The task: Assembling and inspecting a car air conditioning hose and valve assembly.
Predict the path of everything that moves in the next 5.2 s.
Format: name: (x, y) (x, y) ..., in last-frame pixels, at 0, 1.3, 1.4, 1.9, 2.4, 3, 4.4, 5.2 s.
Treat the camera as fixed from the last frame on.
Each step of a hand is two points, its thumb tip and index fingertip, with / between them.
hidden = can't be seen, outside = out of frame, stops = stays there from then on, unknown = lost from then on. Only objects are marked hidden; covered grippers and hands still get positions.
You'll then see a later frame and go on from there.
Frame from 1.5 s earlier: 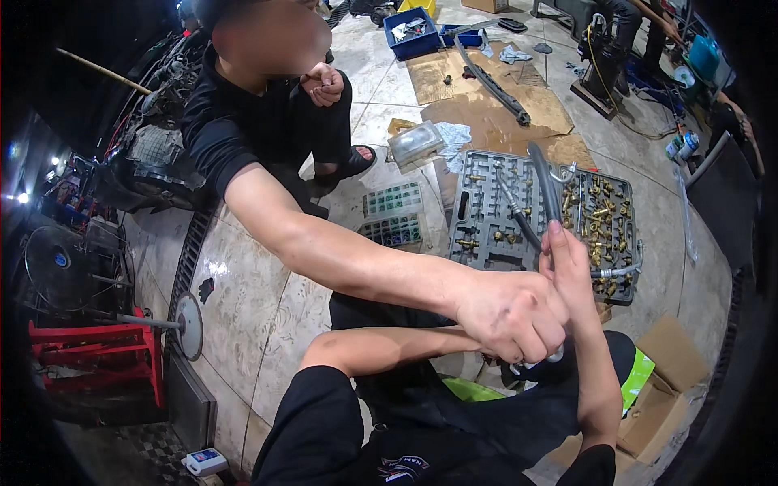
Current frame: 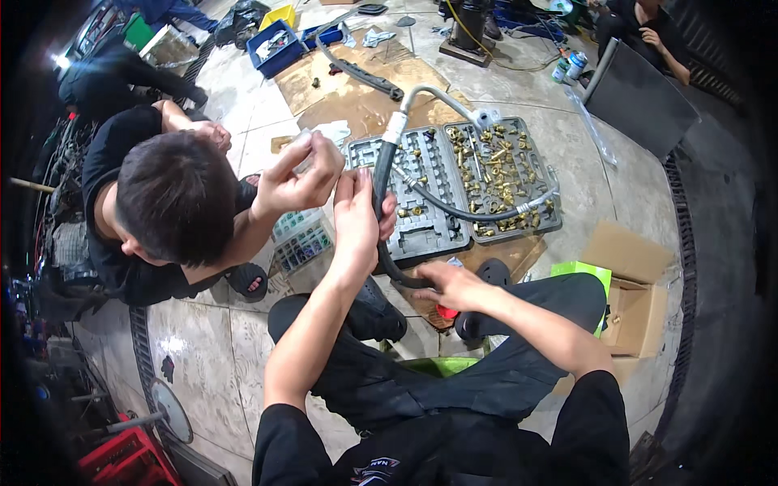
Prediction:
black rubber AC hose with aluminium end fittings: (382, 180) (455, 182) (441, 185) (425, 176) (429, 184) (422, 179) (410, 186) (411, 183)
small green O-ring: hidden (466, 208) (470, 208) (470, 210) (472, 213) (461, 212) (317, 178) (294, 178)
left hand: (365, 169)/(373, 180) (451, 208)/(464, 206) (455, 208)/(467, 207) (458, 209)/(468, 207) (458, 209)/(468, 212) (447, 208)/(458, 209) (309, 181)/(312, 179) (285, 179)/(290, 179)
right hand: (417, 297)/(420, 277) (483, 221)/(502, 190) (484, 222)/(498, 189) (474, 233)/(490, 193) (474, 237)/(486, 196) (469, 238)/(480, 199) (484, 224)/(499, 188) (484, 231)/(499, 190)

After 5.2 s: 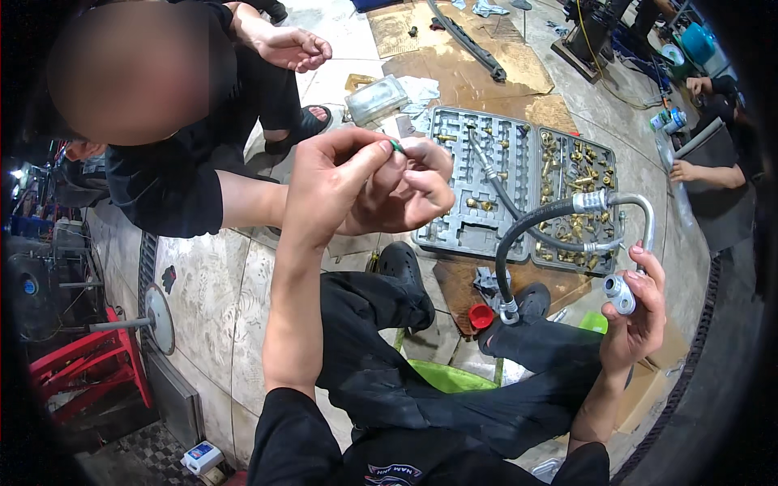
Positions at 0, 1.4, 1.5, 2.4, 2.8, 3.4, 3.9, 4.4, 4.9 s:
black rubber AC hose with aluminium end fittings: (541, 214) (524, 216) (523, 215) (504, 196) (502, 189) (506, 191) (509, 193) (514, 198) (519, 196)
left hand: (384, 144)/(389, 143) (486, 337)/(497, 307) (487, 337)/(498, 309) (477, 359)/(489, 339) (482, 364)/(495, 346) (480, 362)/(494, 343) (480, 360)/(492, 342) (478, 357)/(490, 341) (482, 353)/(490, 338)
right hand: (598, 311)/(627, 272) (590, 295)/(613, 268) (592, 294)/(612, 265) (594, 252)/(609, 226) (599, 252)/(616, 225) unknown

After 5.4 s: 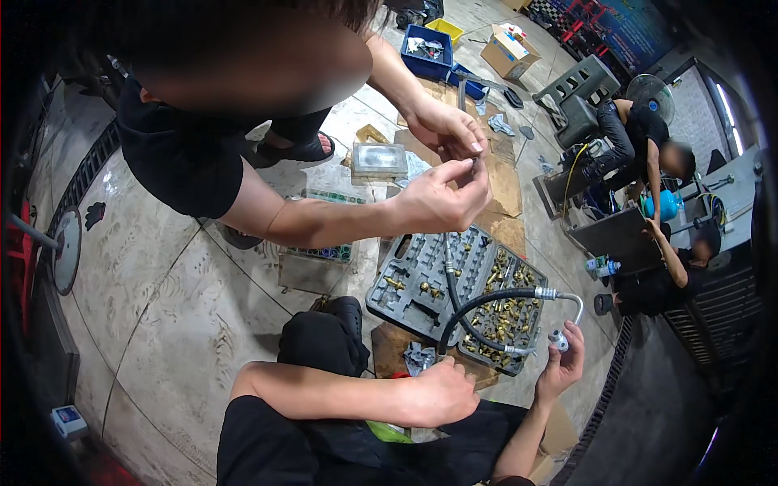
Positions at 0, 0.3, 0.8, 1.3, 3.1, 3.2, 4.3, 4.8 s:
black rubber AC hose with aluminium end fittings: (498, 294) (501, 294) (513, 300) (542, 311) (524, 311) (526, 311) (484, 309) (477, 311)
right hand: (552, 346)/(565, 331) (552, 347)/(565, 333) (552, 351)/(566, 338) (554, 352)/(571, 340) (552, 350)/(567, 338) (548, 351)/(564, 338) (511, 358)/(524, 333) (511, 357)/(518, 335)

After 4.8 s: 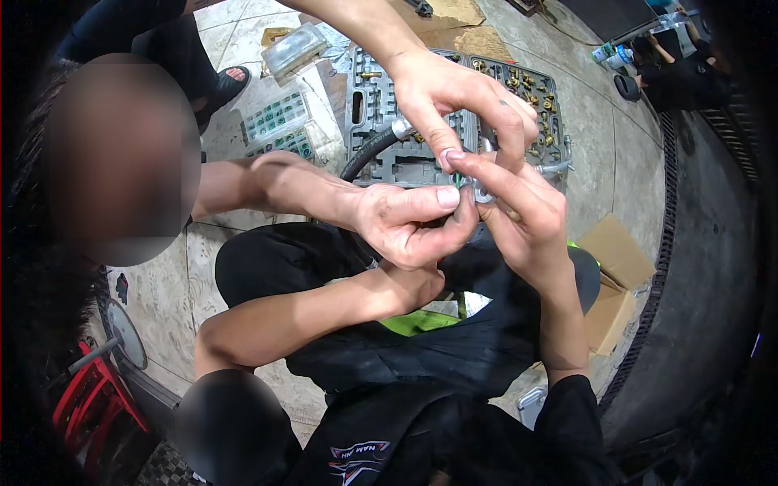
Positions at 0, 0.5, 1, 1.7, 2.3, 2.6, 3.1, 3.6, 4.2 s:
black rubber AC hose with aluminium end fittings: (374, 146) (374, 151) (382, 166) (394, 153) (400, 156) (397, 160) (420, 133) (477, 105) (487, 129)
small green O-ring: hidden hidden hidden (420, 218) (430, 217) (428, 214) (465, 198) (501, 182) (509, 201)
left hand: (446, 181)/(500, 172) (456, 187)/(500, 177) (460, 191)/(504, 190) (415, 237)/(410, 210) (418, 245)/(423, 221) (437, 246)/(454, 228) (427, 280)/(432, 271) (481, 199)/(489, 162) (494, 218)/(490, 167)
right hand: (483, 193)/(462, 155) (487, 195)/(490, 139) (477, 208)/(474, 155) (450, 228)/(441, 193) (456, 228)/(450, 198) (455, 228)/(451, 200) (510, 195)/(507, 170) (510, 206)/(529, 173) (506, 217)/(519, 185)

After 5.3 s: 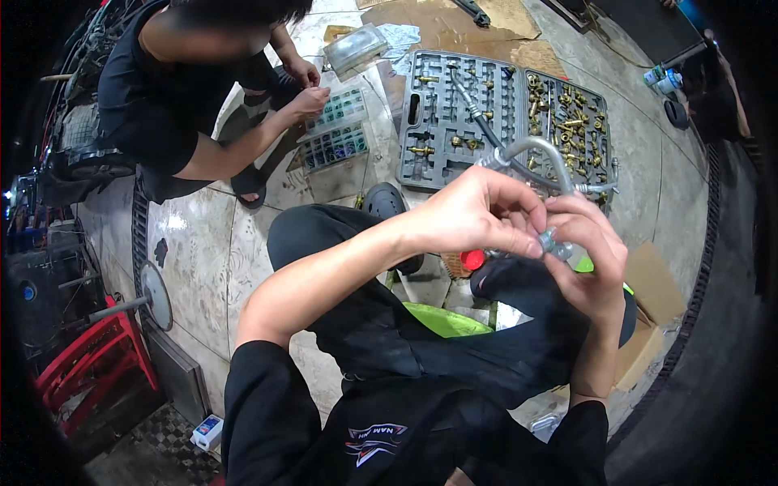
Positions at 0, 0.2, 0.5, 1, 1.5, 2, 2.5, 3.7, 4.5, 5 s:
black rubber AC hose with aluminium end fittings: (483, 164) (495, 162) (579, 144) (603, 149) (552, 140) (530, 121) (566, 107) (557, 131) (538, 146) (555, 144)
small green O-ring: (546, 241) (597, 228) (660, 210) (674, 200) hidden hidden hidden (581, 170) (580, 201) (582, 194)
long screwdriver with yellow and black handle: hidden hidden hidden (426, 196) (388, 183) (357, 173) (333, 166) (492, 205) (494, 213) (509, 197)
left hand: (531, 252)/(538, 232) (525, 216)/(528, 208) (462, 106)/(472, 102) (388, 81)/(402, 79) (357, 197)/(350, 188) (372, 191)/(370, 189) (413, 122)/(432, 95) (492, 210)/(518, 189) (484, 219)/(511, 203) (479, 204)/(511, 187)
right hand: (546, 248)/(555, 233) (561, 242)/(568, 223) (641, 206)/(668, 193) (661, 195)/(682, 186) (643, 198)/(652, 178) (618, 181)/(629, 162) (594, 163)/(611, 148) (576, 182)/(592, 168) (578, 211)/(589, 190) (579, 204)/(592, 188)

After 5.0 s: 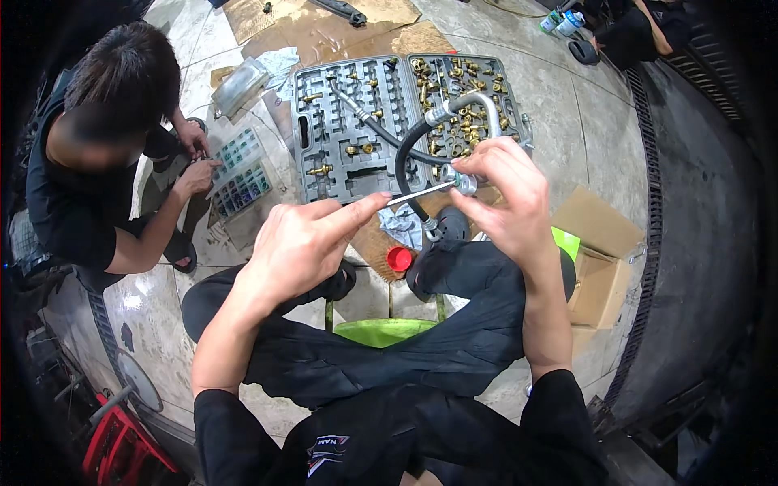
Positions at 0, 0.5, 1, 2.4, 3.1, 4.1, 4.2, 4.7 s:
black rubber AC hose with aluminium end fittings: (411, 137) (376, 152) (347, 151) (329, 178) (341, 191) (358, 193) (347, 174) (435, 127)
small green O-ring: (457, 179) (467, 191) hidden hidden hidden hidden hidden hidden
long screwdriver with yellow and black handle: (391, 202) (398, 215) (310, 223) (265, 230) (279, 219) (247, 213) (263, 220) (305, 237)
left hand: (351, 225)/(377, 197) (386, 227)/(394, 212) (389, 205)/(372, 206) (312, 330)/(307, 292) (346, 341)/(331, 287) (264, 206)/(251, 196) (298, 176)/(292, 172) (328, 144)/(322, 152)
right hand: (459, 190)/(466, 169) (460, 203)/(464, 176) (435, 183)/(431, 159) (374, 294)/(400, 249) (381, 340)/(436, 251) (385, 258)/(411, 259) (388, 231)/(404, 233) (527, 149)/(548, 158)

